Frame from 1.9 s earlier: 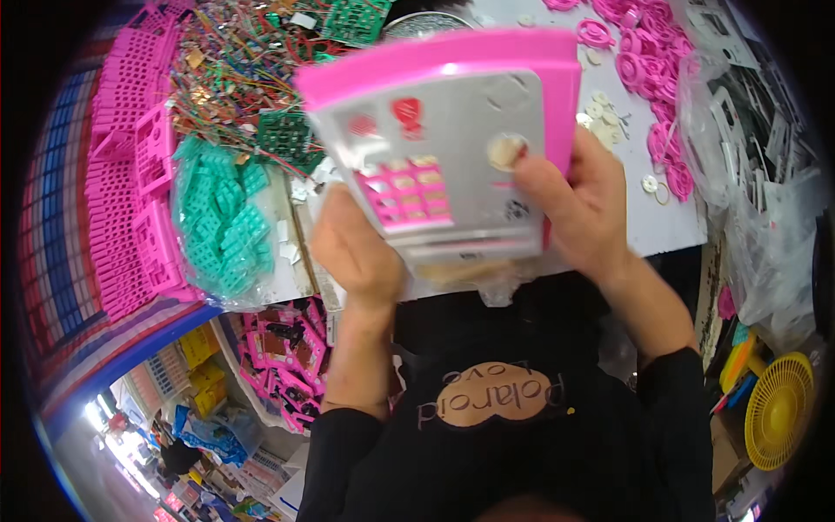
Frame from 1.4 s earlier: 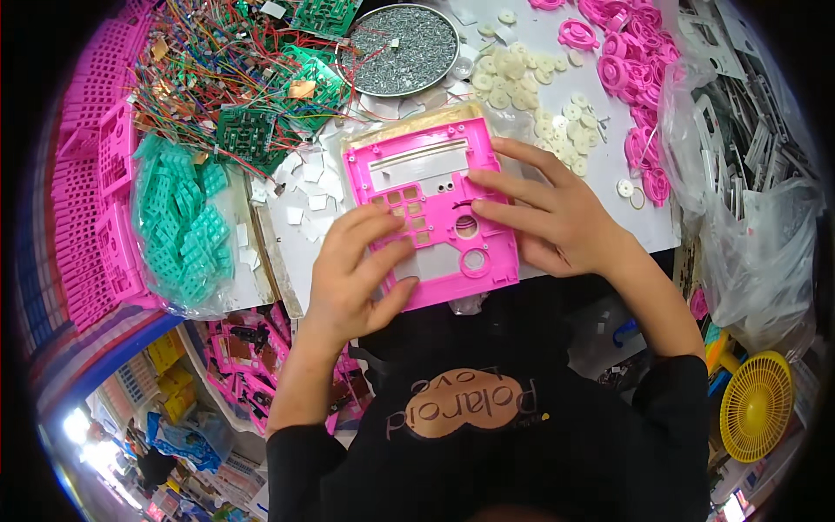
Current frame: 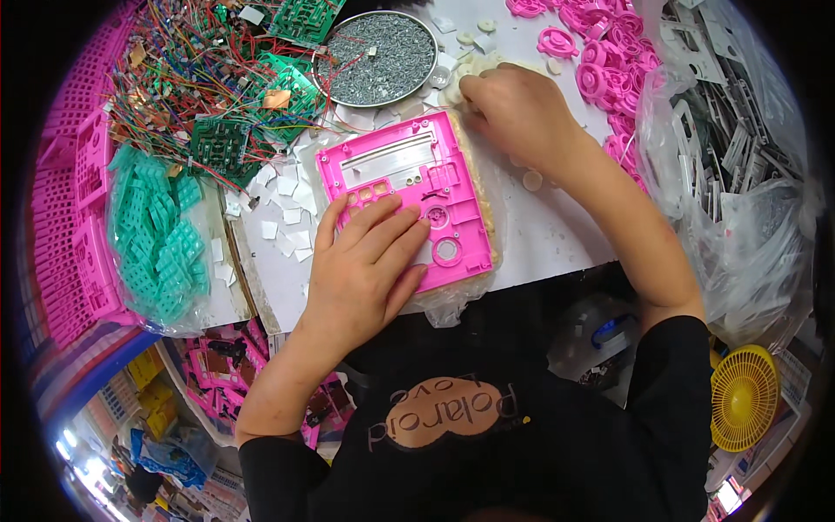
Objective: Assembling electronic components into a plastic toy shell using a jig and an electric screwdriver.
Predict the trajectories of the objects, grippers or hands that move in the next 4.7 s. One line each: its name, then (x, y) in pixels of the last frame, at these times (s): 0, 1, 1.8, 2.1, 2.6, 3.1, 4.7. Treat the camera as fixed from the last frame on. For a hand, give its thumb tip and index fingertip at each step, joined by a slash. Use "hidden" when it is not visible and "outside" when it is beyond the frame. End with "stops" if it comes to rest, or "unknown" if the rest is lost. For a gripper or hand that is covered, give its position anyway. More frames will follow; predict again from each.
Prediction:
pink plastic toy shell panel: (406, 202) (397, 210) (391, 220) stops
grey electric screwdriver: hidden hidden hidden hidden (624, 183) (614, 185) outside
left hand: (414, 270)/(425, 225) (392, 264)/(384, 241) (398, 68)/(386, 67) (401, 58)/(380, 67) (439, 242)/(440, 232) (445, 244)/(436, 219) (149, 249)/(138, 245)
right hand: (471, 108)/(479, 99) (442, 208)/(454, 200) (442, 211)/(454, 188) unknown

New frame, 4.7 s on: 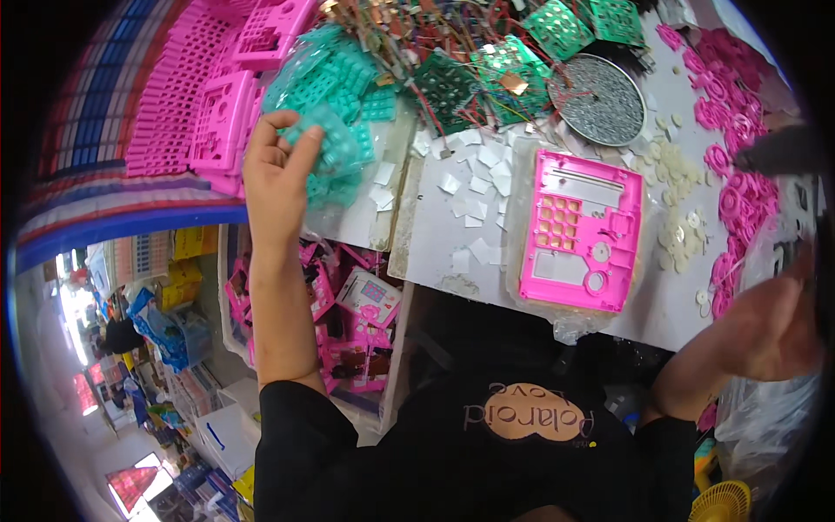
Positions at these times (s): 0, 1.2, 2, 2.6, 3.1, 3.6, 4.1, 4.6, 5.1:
teal rubber keypad: (326, 141) (560, 222) (558, 221) (578, 234) stops
brown-backed circuit board with wires: (444, 89) (444, 89) (446, 88) (486, 41) (526, 161) (496, 189) (473, 184) (483, 234) (453, 259)
left hand: (321, 131)/(309, 121) (465, 215)/(474, 193) (428, 87)/(405, 70) (436, 83)/(427, 74) (502, 205)/(485, 160) (509, 220)/(522, 191) (485, 212)/(501, 185) (502, 234)/(483, 177) (485, 251)/(499, 240)

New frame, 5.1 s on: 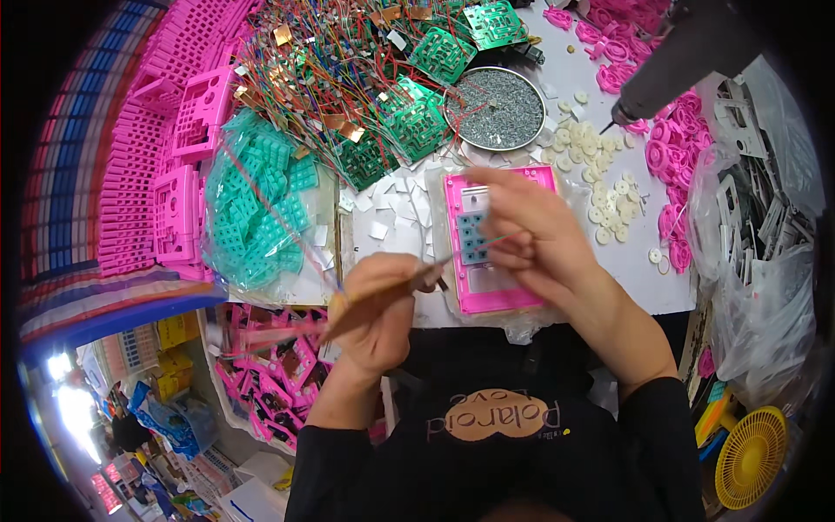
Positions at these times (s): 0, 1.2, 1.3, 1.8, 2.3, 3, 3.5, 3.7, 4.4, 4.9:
grey electric screwdriver: (685, 59) (685, 59) (685, 59) (685, 59) (685, 59) (685, 59) (623, 74) (692, 137) (714, 135) (669, 93)
brown-backed circuit board with wires: (385, 298) (491, 239) (488, 239) (488, 234) (485, 234) (479, 237) (488, 234) stops
left hand: (410, 284)/(417, 271) (478, 353)/(470, 281) (479, 364)/(478, 289) (470, 296)/(472, 256) (470, 301)/(480, 258) (521, 99)/(505, 96) (516, 205)/(513, 202) (517, 222)/(517, 218) (514, 117)/(510, 112) (514, 84)/(497, 84)
right hand: (492, 200)/(466, 188) (500, 233)/(485, 203) (496, 233)/(482, 200) (500, 221)/(490, 183) (501, 303)/(496, 245) (503, 296)/(497, 258) (630, 36)/(620, 2) (627, 114)/(608, 61) (646, 124)/(637, 95) (596, 106)/(581, 60)

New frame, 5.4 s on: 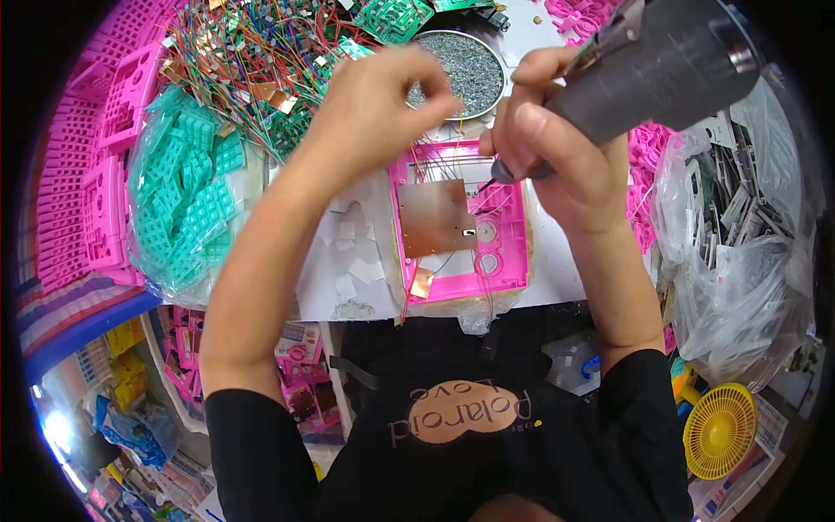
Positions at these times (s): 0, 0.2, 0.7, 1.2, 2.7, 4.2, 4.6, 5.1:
grey electric screwdriver: (639, 85) (614, 104) (593, 119) (681, 190) (600, 256) (614, 8) stops
left hand: (440, 108)/(439, 101) (430, 248)/(431, 241) (437, 254)/(433, 253) (466, 232)/(468, 223) (406, 242)/(398, 240) (422, 303)/(418, 276) (414, 298)/(406, 276) (429, 273)/(433, 263)
right hand: (515, 117)/(506, 65) (471, 139)/(478, 100) (442, 169)/(449, 139) (615, 220)/(573, 121) (412, 269)/(436, 240) (476, 249)/(478, 210) (457, 274)/(451, 264) (455, 256)/(451, 247)

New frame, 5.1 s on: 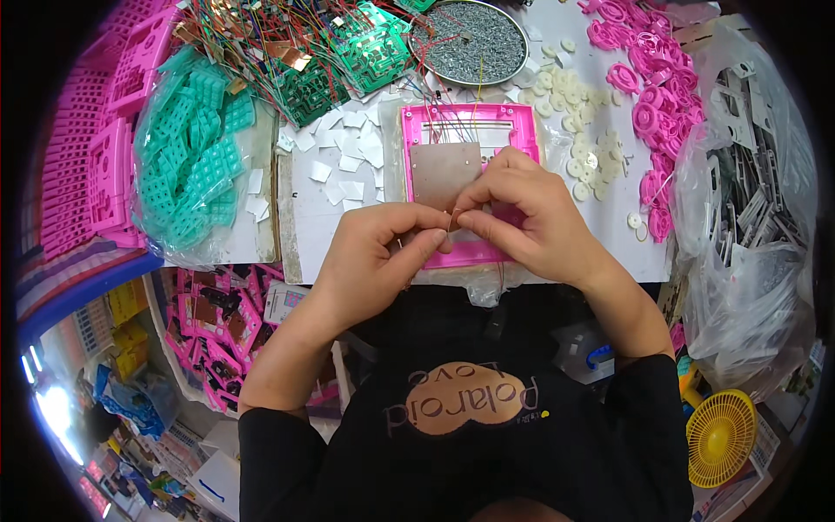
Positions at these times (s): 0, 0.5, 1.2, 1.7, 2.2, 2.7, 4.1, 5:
left hand: (440, 238)/(445, 228) (441, 233)/(442, 217) (436, 237)/(433, 228) (435, 236)/(433, 229) (444, 235)/(444, 230) (442, 219)/(444, 215) (410, 202)/(420, 201) (418, 265)/(438, 233)
right hand: (469, 222)/(466, 211) (462, 223)/(463, 212) (464, 221)/(461, 211) (462, 222)/(460, 210) (470, 240)/(467, 222) (465, 249)/(453, 234) (464, 276)/(440, 229) (486, 269)/(493, 255)

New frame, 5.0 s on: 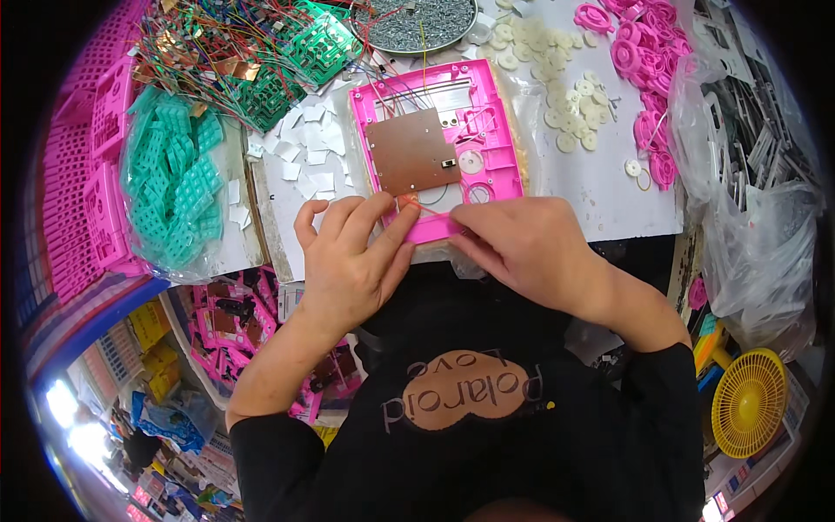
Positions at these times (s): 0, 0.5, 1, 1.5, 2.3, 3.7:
left hand: (401, 246)/(413, 210) (402, 246)/(415, 211) (405, 245)/(411, 217) (470, 268)/(497, 223) (484, 258)/(509, 224) (430, 107)/(438, 89)
right hand: (467, 239)/(471, 224) (505, 233)/(499, 208) (524, 236)/(527, 231) (514, 225)/(509, 208) (422, 105)/(444, 96) (472, 74)/(422, 46)

